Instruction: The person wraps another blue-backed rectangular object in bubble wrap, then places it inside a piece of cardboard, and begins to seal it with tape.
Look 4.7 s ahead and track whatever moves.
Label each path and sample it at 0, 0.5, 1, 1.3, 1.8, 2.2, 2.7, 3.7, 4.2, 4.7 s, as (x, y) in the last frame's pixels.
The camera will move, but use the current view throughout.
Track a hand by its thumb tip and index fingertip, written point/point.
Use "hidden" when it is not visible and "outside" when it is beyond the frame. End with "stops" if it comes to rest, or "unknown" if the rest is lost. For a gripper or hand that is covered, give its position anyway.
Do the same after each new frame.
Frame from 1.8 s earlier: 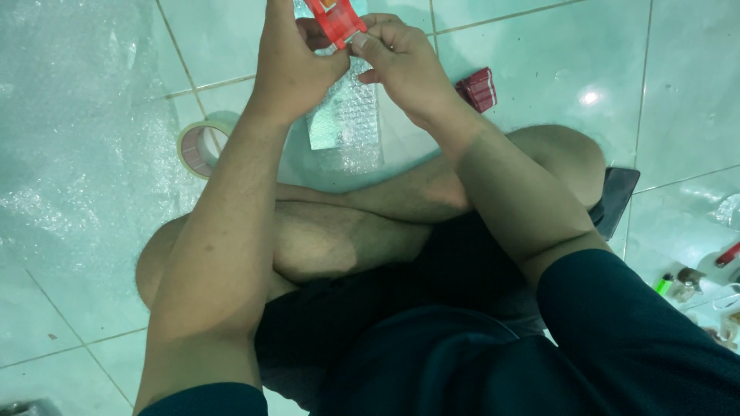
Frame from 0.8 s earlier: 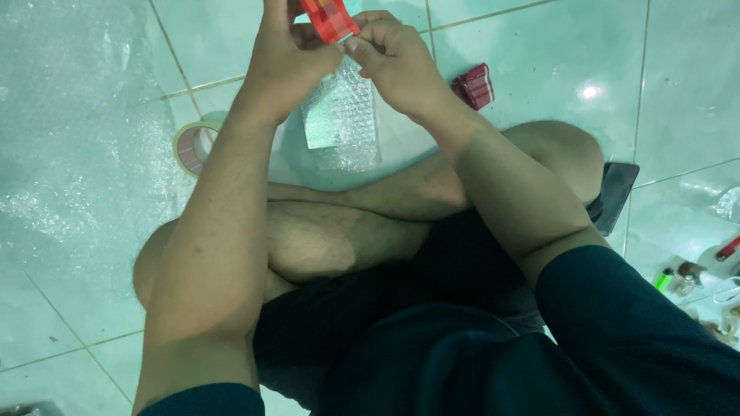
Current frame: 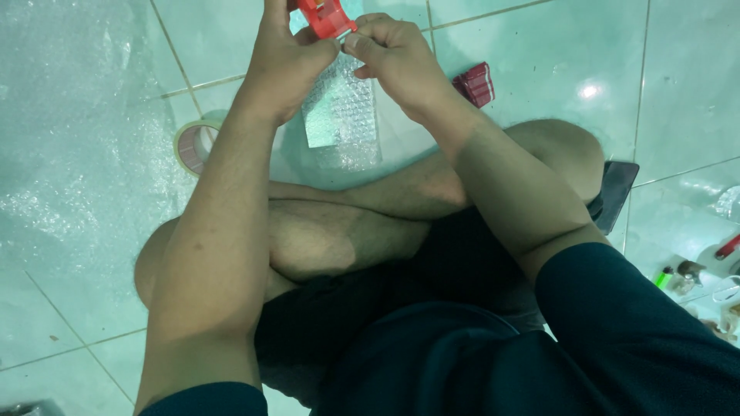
red tape dispenser: (324, 13) (338, 10) (358, 2) (366, 13) (425, 12) (447, 24) stops
bubble-wrapped rectangular object: (339, 95) (339, 95) (339, 95) (339, 95) (341, 73) (337, 71) (356, 82) (365, 112) (371, 100) (387, 95)
left hand: (332, 47)/outside (332, 47)/outside (339, 35)/outside (343, 37)/outside (338, 66)/(284, 9) (319, 51)/(265, 28) (320, 13)/(303, 38) (318, 60)/(318, 79) (299, 89)/(326, 101) (350, 105)/(347, 29)
right hand: (347, 38)/(345, 55) (348, 44)/(345, 57) (346, 47)/(347, 64) (349, 51)/(347, 52) (417, 17)/outside (354, 54)/outside (379, 45)/outside (429, 66)/(388, 50) (411, 38)/(394, 5) (391, 71)/(376, 46)

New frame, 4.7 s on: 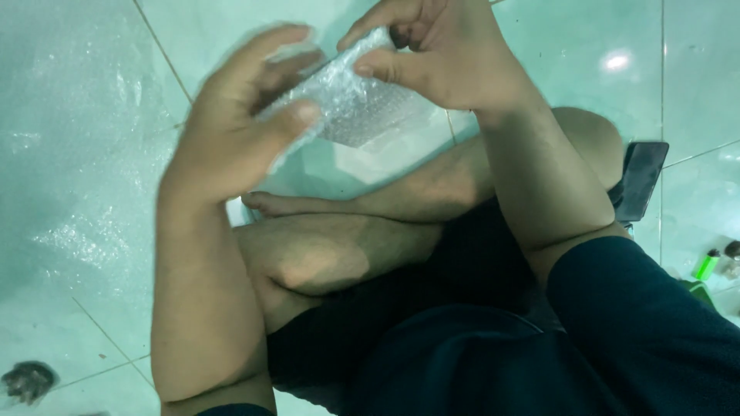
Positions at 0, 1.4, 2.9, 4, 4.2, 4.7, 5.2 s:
bubble-wrapped rectangular object: (351, 95) (363, 105) (315, 102) (327, 88) (334, 79) (326, 85) (329, 82)
left hand: (318, 109)/(308, 35) (316, 129)/(342, 42) (319, 135)/(332, 22) (288, 110)/outside (277, 72)/outside (293, 72)/(225, 28) (298, 71)/(239, 9)
right hand: (356, 70)/(340, 48) (391, 38)/(383, 40) (323, 119)/(336, 79) (350, 74)/(332, 7) (356, 45)/(382, 42) (343, 60)/(363, 69) outside/(417, 6)

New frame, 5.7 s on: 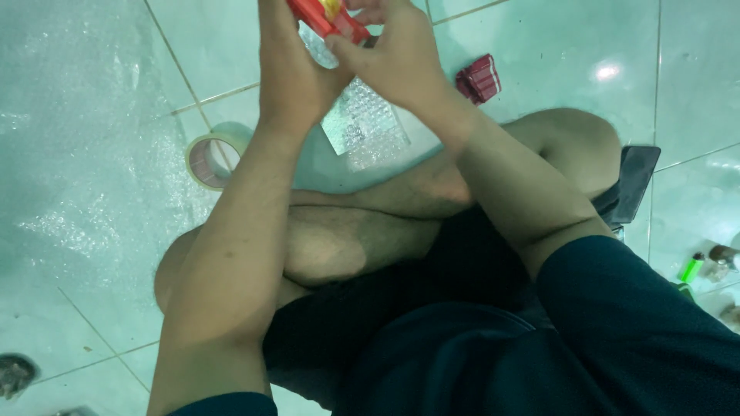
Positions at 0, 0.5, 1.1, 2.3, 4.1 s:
red tape dispenser: (328, 14) (323, 19) (306, 14) (305, 8) hidden
bubble-wrapped rectangular object: (358, 113) (358, 113) (358, 113) (358, 113) (294, 67)
left hand: (363, 38)/outside (341, 50)/outside (324, 47)/outside (332, 39)/outside (227, 4)/outside
right hand: (330, 40)/(346, 6) (337, 29)/(331, 45) (332, 43)/(341, 64) (334, 46)/(336, 59) (336, 39)/outside

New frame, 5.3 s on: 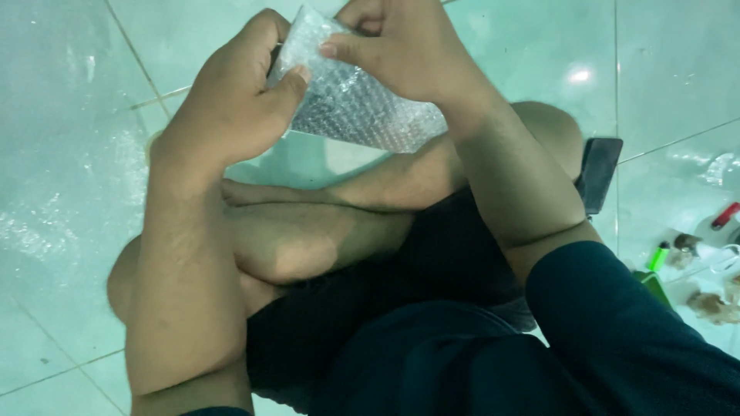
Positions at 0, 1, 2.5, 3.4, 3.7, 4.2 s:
bubble-wrapped rectangular object: (347, 92) (338, 113) (319, 127) (326, 126) (322, 126) (322, 131)
left hand: (303, 67)/(297, 63) (296, 66)/(306, 46) (292, 75)/(309, 33) (294, 75)/(313, 56) (290, 81)/(299, 72) (300, 86)/(319, 55)
right hand: (316, 38)/(354, 51) (310, 10)/(309, 2) (304, 80)/(317, 86) (301, 62)/(340, 93) (304, 75)/(324, 90) (311, 83)/(366, 98)

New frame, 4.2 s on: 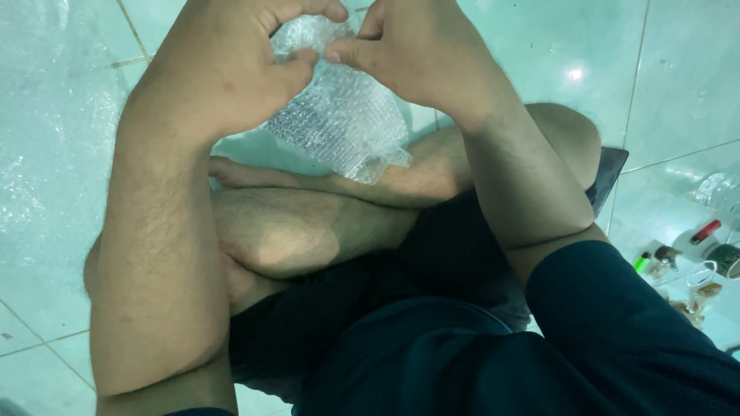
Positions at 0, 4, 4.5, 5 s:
bubble-wrapped rectangular object: (333, 104) outside outside outside
left hand: (317, 49)/(343, 14) outside outside outside
right hand: (325, 47)/(389, 72) outside/(371, 9) unknown

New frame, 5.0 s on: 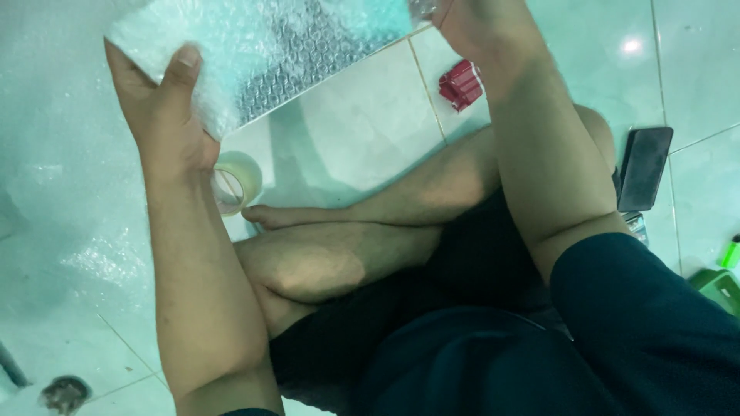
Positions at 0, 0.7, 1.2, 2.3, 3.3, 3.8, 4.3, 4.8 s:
red tape dispenser: hidden hidden hidden hidden (388, 30) (358, 36) (329, 41) (272, 75)
bubble-wrapped rectangular object: (277, 44) (332, 63) (307, 82) (308, 85) (308, 109) (312, 118) (302, 147) (302, 147)
left hand: (197, 46)/(142, 7) (299, 97)/(272, 56) (295, 97)/(263, 70) (265, 43)/(257, 66) (264, 56)/(261, 74) (275, 82)/(238, 73) (337, 101)/(256, 34) (313, 107)/(227, 65)
right hand: outside (360, 25)/(358, 12) (343, 39)/(343, 26) (328, 35)/(325, 10) (328, 72)/(349, 61) unknown

